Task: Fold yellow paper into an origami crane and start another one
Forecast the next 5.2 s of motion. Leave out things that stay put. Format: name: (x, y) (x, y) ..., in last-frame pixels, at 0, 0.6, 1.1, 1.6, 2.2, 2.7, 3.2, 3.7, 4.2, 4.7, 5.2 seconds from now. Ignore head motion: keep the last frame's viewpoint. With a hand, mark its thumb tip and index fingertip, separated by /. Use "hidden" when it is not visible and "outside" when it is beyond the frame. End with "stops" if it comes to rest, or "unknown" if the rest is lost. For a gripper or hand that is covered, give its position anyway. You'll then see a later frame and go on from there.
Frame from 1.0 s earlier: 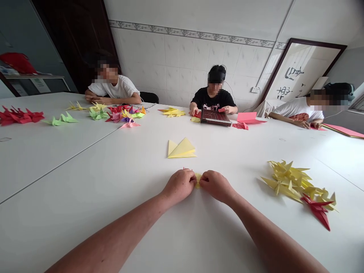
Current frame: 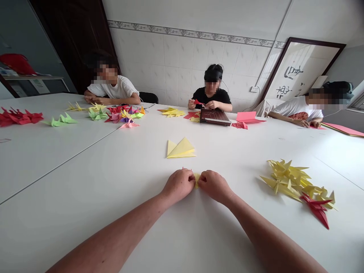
yellow paper crane in progress: (197, 180) (197, 180) (194, 180) (195, 181) (193, 179) (198, 181) (198, 181) (196, 187) stops
left hand: (190, 182)/(190, 187) (188, 181)/(191, 190) (184, 186)/(191, 191) (186, 186)/(194, 188) (186, 190)/(191, 192) (183, 183)/(190, 176) (192, 198)/(199, 185) (188, 190)/(196, 182) (191, 190)/(192, 193) (187, 186)/(186, 195) (190, 188)/(186, 197)
right hand: (204, 182)/(205, 186) (204, 182)/(203, 185) (206, 184)/(204, 185) (209, 185)/(203, 184) (201, 189)/(199, 195) (204, 185)/(205, 190) (204, 185)/(202, 186) (201, 184)/(195, 185) (200, 186)/(193, 187) (199, 189)/(198, 196) (202, 191)/(201, 198)

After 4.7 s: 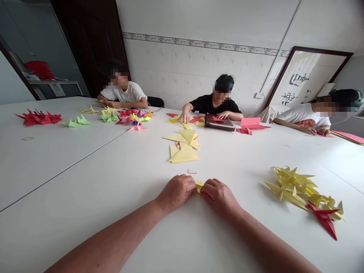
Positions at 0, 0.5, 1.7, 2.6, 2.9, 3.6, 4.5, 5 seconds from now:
yellow paper crane in progress: (199, 187) (199, 188) (201, 187) (200, 187) (200, 187) (200, 188) (199, 192) (198, 195)
left hand: (193, 188)/(191, 196) (195, 190)/(192, 198) (193, 189)/(194, 197) (192, 188)/(193, 195) (192, 189)/(193, 194) (186, 196)/(191, 201) (196, 184)/(197, 186) (194, 189)/(195, 186)
right hand: (204, 191)/(203, 198) (207, 193)/(206, 200) (209, 190)/(209, 197) (209, 190)/(210, 194) (209, 191)/(210, 193) (216, 203)/(207, 199) (214, 198)/(205, 196) (207, 207)/(201, 193)

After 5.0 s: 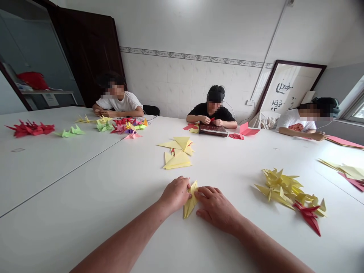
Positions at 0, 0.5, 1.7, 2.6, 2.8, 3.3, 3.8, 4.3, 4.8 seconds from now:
yellow paper crane in progress: (191, 199) (191, 200) (201, 190) (199, 194) (199, 194) (201, 190) (201, 189) (200, 191) (202, 193)
left hand: (187, 195)/(188, 191) (186, 196)/(188, 191) (199, 184)/(195, 186) (202, 188)/(198, 175) (200, 187)/(197, 181) (198, 188)/(202, 182) (194, 187)/(199, 190) (189, 189)/(193, 199) (188, 196)/(191, 204)
right hand: (199, 211)/(193, 197) (199, 211)/(192, 198) (200, 186)/(198, 195) (198, 194)/(201, 200) (198, 195)/(201, 201) (208, 196)/(211, 200) (208, 193)/(201, 193) (208, 194)/(199, 194) (212, 198)/(209, 206)

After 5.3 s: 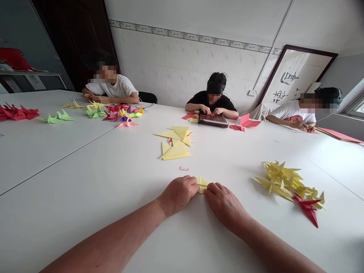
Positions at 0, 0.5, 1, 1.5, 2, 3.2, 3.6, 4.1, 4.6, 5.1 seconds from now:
yellow paper crane in progress: (202, 185) (200, 184) (200, 184) (200, 184) (199, 183) (198, 185) (199, 185) (199, 190) (198, 190) (197, 194)
left hand: (190, 187)/(190, 195) (192, 185)/(191, 193) (191, 188)/(189, 190) (192, 187)/(191, 190) (188, 192)/(193, 198) (187, 195)/(196, 197) (180, 192)/(187, 200) (182, 189)/(197, 179) (188, 189)/(199, 187) (189, 188)/(192, 194)
right hand: (213, 196)/(209, 202) (209, 188)/(209, 195) (209, 188)/(211, 192) (209, 188)/(209, 192) (208, 187)/(207, 191) (207, 198)/(203, 201) (206, 194)/(206, 202) (202, 195)/(203, 194) (206, 192)/(199, 190) (205, 194)/(199, 198)

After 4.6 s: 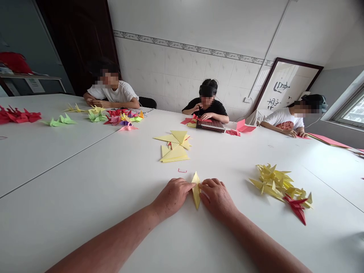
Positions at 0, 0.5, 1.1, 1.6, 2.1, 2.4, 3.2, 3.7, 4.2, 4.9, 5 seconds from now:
left hand: (187, 189)/(197, 187) (188, 188)/(190, 193) (191, 196)/(191, 201) (193, 194)/(188, 203) (192, 195)/(188, 203) (190, 195)/(187, 202) (189, 193)/(189, 200) stops
right hand: (203, 192)/(197, 190) (203, 194)/(197, 198) (201, 198)/(197, 200) (203, 197)/(193, 198) (203, 197)/(193, 198) (203, 196)/(195, 198) (203, 196)/(199, 200) (202, 193)/(202, 199) stops

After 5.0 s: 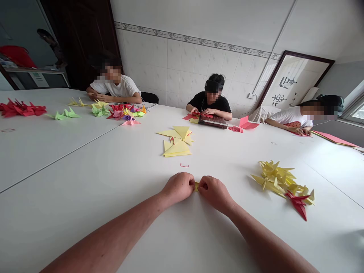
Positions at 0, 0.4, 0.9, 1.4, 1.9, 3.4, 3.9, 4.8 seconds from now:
yellow paper crane in progress: (197, 186) (197, 187) (196, 186) (194, 186) (196, 186) (199, 186) (196, 186) (197, 177)
left hand: (190, 189)/(190, 191) (190, 189)/(192, 190) (190, 187)/(190, 195) (179, 195)/(186, 201) (177, 198)/(184, 200) (192, 183)/(195, 185) (193, 184)/(195, 182) (198, 173)/(198, 173)
right hand: (205, 188)/(203, 191) (205, 187)/(202, 190) (203, 188)/(204, 192) (206, 190)/(202, 195) (209, 198)/(203, 201) (209, 193)/(204, 196) (205, 192)/(200, 190) (200, 175)/(203, 178)

